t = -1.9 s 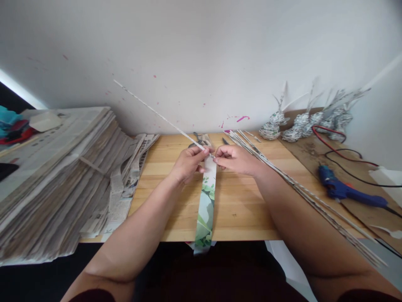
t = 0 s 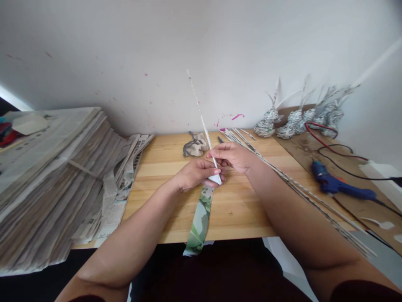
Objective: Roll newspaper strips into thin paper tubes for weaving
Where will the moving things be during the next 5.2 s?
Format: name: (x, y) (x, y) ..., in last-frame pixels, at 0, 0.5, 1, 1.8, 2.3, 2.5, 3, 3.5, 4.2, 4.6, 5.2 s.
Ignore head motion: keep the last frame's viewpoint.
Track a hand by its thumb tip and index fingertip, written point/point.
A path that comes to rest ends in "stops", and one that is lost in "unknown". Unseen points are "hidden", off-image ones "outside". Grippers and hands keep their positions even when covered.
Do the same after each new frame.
partly rolled newspaper tube with green-printed tail: (212, 154) (217, 156) (219, 158) stops
left hand: (224, 171)/(225, 175) (225, 177)/(229, 179) (227, 179)/(230, 182) (229, 182)/(233, 185) (231, 186)/(236, 190) (231, 187)/(237, 189) (231, 187)/(237, 189) (230, 186)/(236, 188) (230, 185)/(234, 185) (230, 183)/(234, 185) (229, 181)/(234, 184)
right hand: (209, 154)/(209, 157) (214, 150)/(211, 157) (211, 148)/(217, 153) (218, 148)/(215, 155) (221, 149)/(217, 155) (220, 149)/(219, 156) (220, 151)/(218, 157) (220, 151)/(216, 158) (215, 155)/(215, 160) (217, 151)/(215, 158) (215, 153)/(218, 158)

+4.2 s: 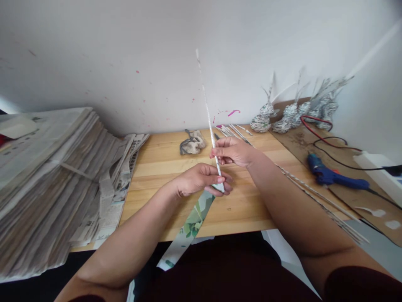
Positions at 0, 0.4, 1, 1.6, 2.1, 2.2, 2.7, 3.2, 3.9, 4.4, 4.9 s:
partly rolled newspaper tube with green-printed tail: (215, 154) (217, 155) (217, 155) (216, 154) (215, 152) (215, 152) (212, 148) (196, 142) (185, 140) stops
left hand: (227, 181)/(231, 181) (227, 179)/(231, 181) (226, 177)/(231, 179) (226, 178)/(232, 180) (225, 177)/(232, 179) (226, 176)/(231, 178) (224, 170)/(227, 171) (214, 156)/(211, 154) (202, 148)/(201, 143) stops
right hand: (211, 151)/(212, 156) (213, 147)/(212, 154) (211, 149)/(214, 154) (212, 148)/(211, 154) (212, 152)/(211, 158) (212, 152)/(212, 158) (207, 158)/(213, 160) (203, 161)/(203, 150) (199, 149)/(201, 148) (199, 149)/(198, 149) (202, 153)/(199, 152)

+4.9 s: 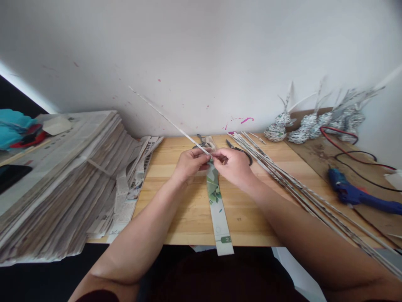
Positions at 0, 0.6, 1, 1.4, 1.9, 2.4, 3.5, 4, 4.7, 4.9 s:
partly rolled newspaper tube with green-printed tail: (197, 144) (195, 143) (193, 143) (192, 142) (191, 143) (192, 141) (188, 139) (203, 139) (220, 143) (218, 143)
left hand: (215, 156)/(213, 150) (214, 157)/(213, 150) (211, 154)/(210, 148) (211, 152)/(210, 148) (210, 149)/(206, 144) (212, 151)/(209, 144) (211, 148)/(208, 153) (226, 170)/(219, 171) (234, 183)/(233, 182) (235, 182)/(234, 179)
right hand: (214, 159)/(211, 157) (215, 158)/(211, 159) (216, 159)/(208, 155) (214, 160)/(207, 156) (212, 159)/(209, 153) (209, 157)/(213, 163) (208, 165)/(208, 162) (222, 166)/(223, 169) (224, 163)/(226, 168) (221, 162)/(225, 166)

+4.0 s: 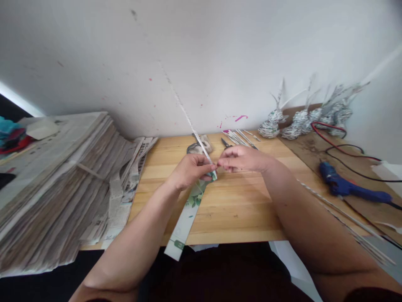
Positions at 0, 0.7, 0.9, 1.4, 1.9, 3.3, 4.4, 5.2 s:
partly rolled newspaper tube with green-printed tail: (197, 138) (214, 142) (212, 142) (213, 142) (218, 142) (219, 143) (218, 143) (216, 135)
left hand: (221, 168)/(214, 170) (229, 181)/(228, 179) (230, 180)/(229, 177) (227, 178)/(227, 179) (230, 181)/(230, 182) (233, 187)/(235, 183) (237, 188)/(237, 186) (235, 183)/(233, 182)
right hand: (217, 165)/(219, 167) (218, 161)/(221, 166) (216, 161)/(220, 164) (212, 162)/(220, 163) (218, 161)/(222, 164) (218, 157)/(217, 163) (220, 160)/(221, 166) (213, 152)/(220, 157)

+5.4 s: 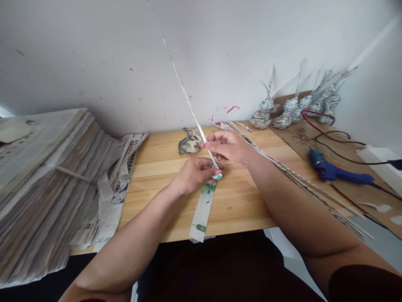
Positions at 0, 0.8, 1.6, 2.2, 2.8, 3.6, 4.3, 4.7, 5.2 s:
partly rolled newspaper tube with green-printed tail: (199, 127) (161, 122) (166, 125) (171, 125) (168, 126) (162, 124) (186, 123) (203, 126) (206, 122)
left hand: (225, 171)/(223, 169) (203, 146)/(199, 145) (198, 143)/(198, 145) (199, 147)/(197, 142) (194, 145)/(194, 141) (195, 142)/(194, 143) (213, 161)/(211, 162) (221, 177)/(223, 173) (222, 176)/(222, 173)
right hand: (203, 144)/(206, 148) (201, 148)/(200, 149) (203, 148)/(199, 149) (203, 148)/(194, 142) (201, 151)/(191, 145) (195, 149)/(197, 151) (207, 144)/(203, 151) (213, 158)/(210, 164) (209, 153)/(215, 155)

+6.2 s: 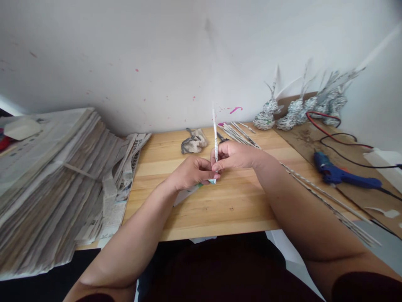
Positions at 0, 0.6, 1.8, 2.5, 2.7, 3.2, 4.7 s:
partly rolled newspaper tube with green-printed tail: (214, 122) (226, 113) (235, 141) (196, 149) (196, 151) (196, 149) (200, 152)
left hand: (222, 177)/(221, 177) (208, 170)/(207, 160) (184, 134)/(182, 138) (186, 138)/(185, 143) (187, 139)/(185, 145) (185, 137)/(183, 143) (185, 139)/(186, 140)
right hand: (213, 171)/(214, 167) (203, 165)/(209, 161) (192, 161)/(195, 162) (199, 151)/(199, 156) (201, 151)/(204, 162) (201, 150)/(202, 153) (200, 155)/(199, 154)

